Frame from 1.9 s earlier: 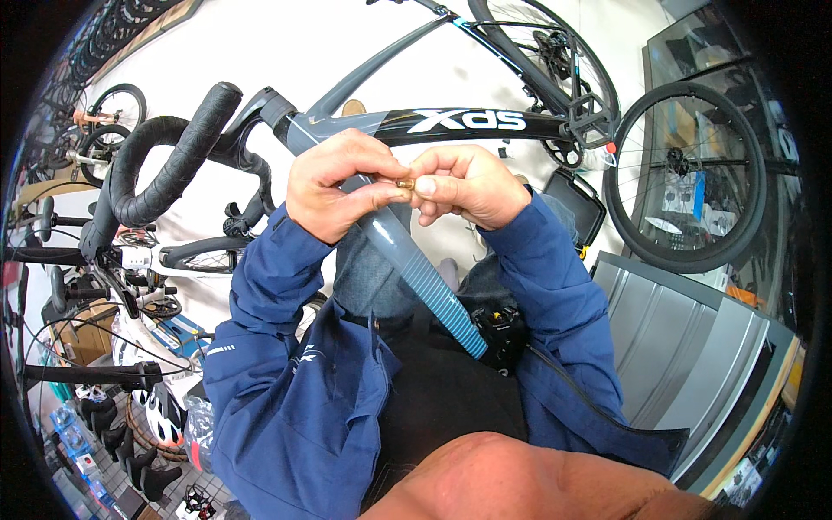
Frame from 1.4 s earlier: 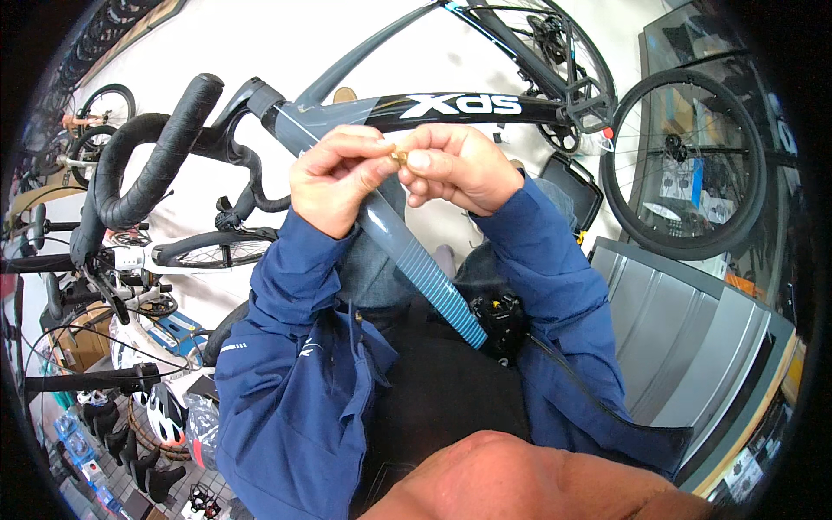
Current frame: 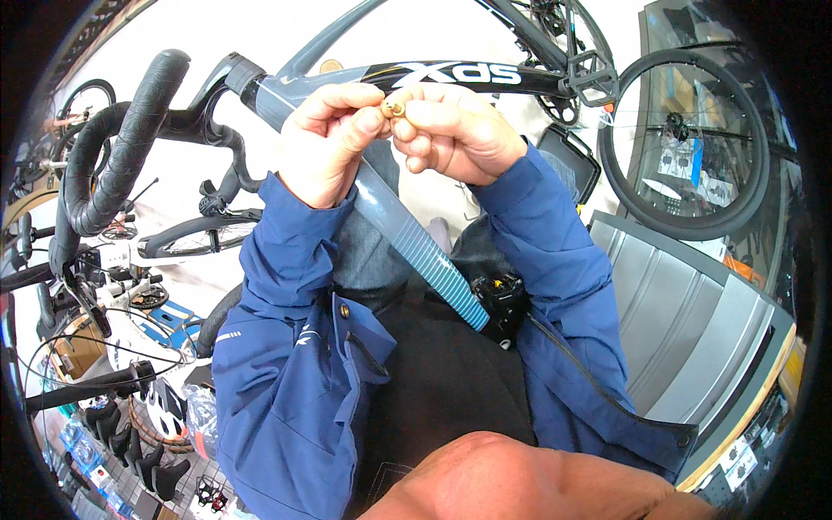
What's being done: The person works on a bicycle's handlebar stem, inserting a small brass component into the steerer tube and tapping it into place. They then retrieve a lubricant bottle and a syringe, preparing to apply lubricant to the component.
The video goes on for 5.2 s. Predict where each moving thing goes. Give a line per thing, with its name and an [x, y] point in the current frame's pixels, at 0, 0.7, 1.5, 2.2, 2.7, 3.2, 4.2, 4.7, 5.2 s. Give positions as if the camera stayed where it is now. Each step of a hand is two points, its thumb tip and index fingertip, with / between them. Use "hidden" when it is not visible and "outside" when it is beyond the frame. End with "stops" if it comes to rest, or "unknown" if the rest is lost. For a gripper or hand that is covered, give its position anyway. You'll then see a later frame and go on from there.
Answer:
small brass fitting: [393, 109] [385, 135] [403, 114] [408, 87] [390, 97] [397, 91] [396, 108] [393, 116] [396, 104]
left hand: [366, 122]/[369, 91] [341, 113]/[378, 108] [359, 133]/[349, 110] [356, 107]/[355, 84] [349, 95]/[346, 79] [360, 95]/[357, 79] [367, 120]/[358, 88] [374, 127]/[354, 91] [382, 117]/[358, 93]
right hand: [415, 104]/[384, 114] [400, 132]/[386, 135] [421, 111]/[396, 107] [419, 95]/[407, 78] [403, 113]/[398, 86] [407, 107]/[407, 83] [408, 117]/[401, 96] [406, 124]/[397, 108] [406, 119]/[404, 96]

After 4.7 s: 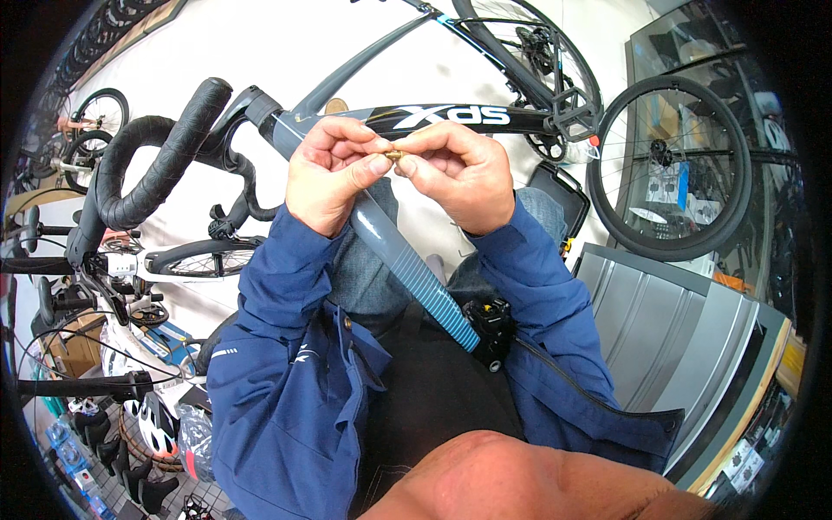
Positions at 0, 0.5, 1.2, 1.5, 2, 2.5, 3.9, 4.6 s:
right hand: [405, 162]/[398, 147] [405, 158]/[404, 137] [405, 159]/[405, 140] [405, 159]/[403, 140] [403, 161]/[407, 144] [402, 161]/[407, 146] [408, 173]/[401, 151] [410, 151]/[389, 166]

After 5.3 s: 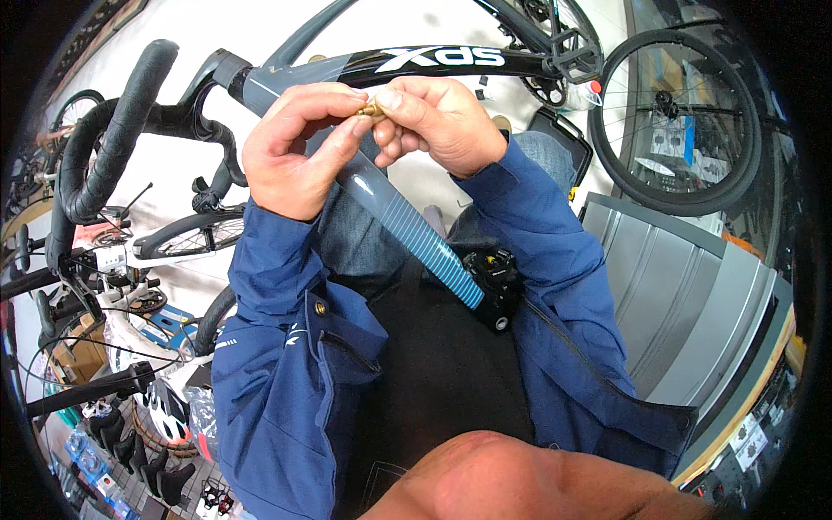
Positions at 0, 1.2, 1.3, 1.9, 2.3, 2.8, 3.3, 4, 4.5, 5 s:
small brass fitting: [370, 110] [531, 254] [531, 254] [522, 251] [510, 257] stops
left hand: [358, 126]/[355, 102] [305, 187]/[326, 178] [307, 187]/[330, 175] [318, 166]/[378, 149] [333, 164]/[386, 146] [348, 166]/[392, 146] [352, 165]/[396, 147] unknown
right hand: [384, 96]/[368, 120] [539, 261]/[540, 242] [539, 262]/[539, 242] [531, 258]/[534, 245] [520, 259]/[522, 249] [518, 259]/[520, 251] [514, 258]/[526, 253] [513, 259]/[528, 253] [501, 254]/[521, 250] [517, 260]/[518, 250]

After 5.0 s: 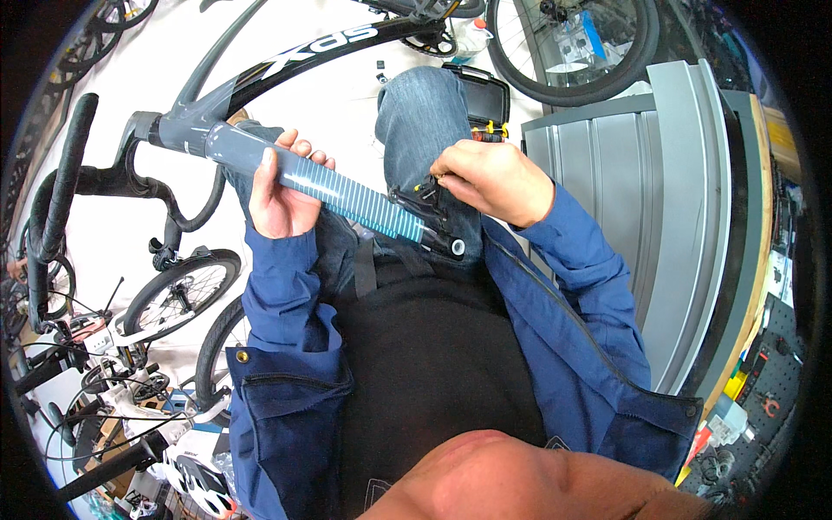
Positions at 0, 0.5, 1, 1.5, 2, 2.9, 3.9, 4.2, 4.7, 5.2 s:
right hand: [448, 182]/[442, 171] [443, 181]/[449, 170] [431, 181]/[450, 169] [445, 183]/[450, 170] [444, 182]/[460, 169] [435, 182]/[451, 169] [435, 184]/[449, 172] [438, 184]/[453, 173] [439, 183]/[456, 174] [475, 116]/[458, 114]

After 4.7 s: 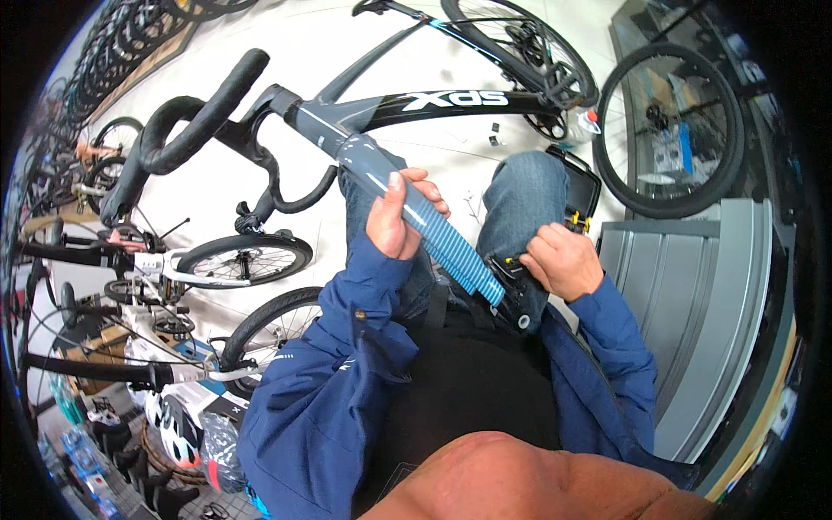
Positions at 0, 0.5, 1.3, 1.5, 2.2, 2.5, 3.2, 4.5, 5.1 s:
left hand: [388, 176]/[421, 173] [391, 191]/[433, 175] [397, 197]/[434, 180] [396, 196]/[435, 182] [307, 122]/[308, 85] [299, 104]/[300, 67] [260, 153]/[264, 142] [328, 186]/[349, 210] [374, 197]/[392, 200]
right hand: [525, 259]/[542, 256] [573, 212]/[558, 204] [580, 202]/[569, 205] [580, 203]/[570, 208] [577, 199]/[568, 206] [577, 201]/[568, 208] [578, 202]/[569, 210] [585, 182]/[591, 156] [525, 259]/[523, 249]

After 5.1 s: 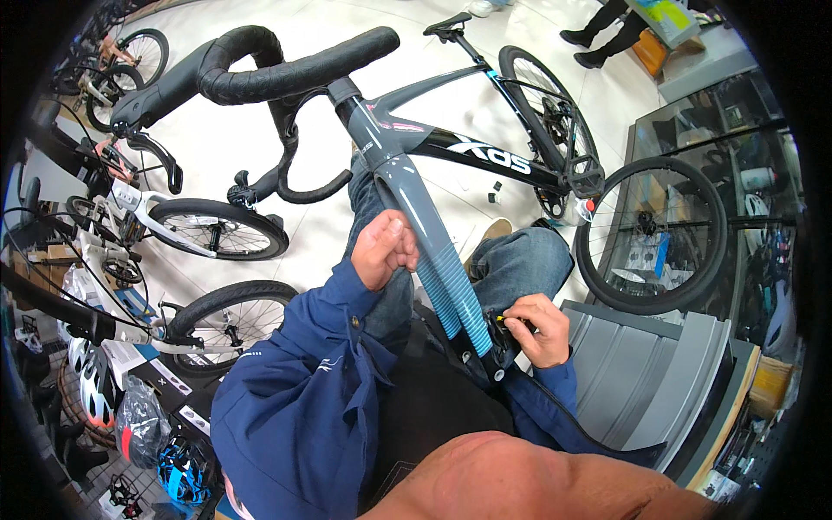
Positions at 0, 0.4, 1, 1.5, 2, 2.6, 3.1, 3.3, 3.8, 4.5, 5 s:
left hand: [394, 220]/[407, 229] [393, 221]/[404, 230] [391, 220]/[403, 231] [386, 220]/[405, 230] [380, 205]/[417, 196] [382, 151]/[421, 154] [388, 152]/[420, 158] [388, 152]/[419, 158] [383, 159]/[424, 160] [393, 161]/[429, 163] [392, 161]/[427, 163]
right hand: [511, 320]/[512, 311] [517, 324]/[517, 311] [515, 323]/[515, 313] [511, 322]/[511, 309] [505, 325]/[507, 310] [497, 318]/[503, 303] [496, 313]/[502, 300] [496, 313]/[502, 300] [495, 311]/[504, 299] [511, 303]/[508, 298] [513, 297]/[509, 298]

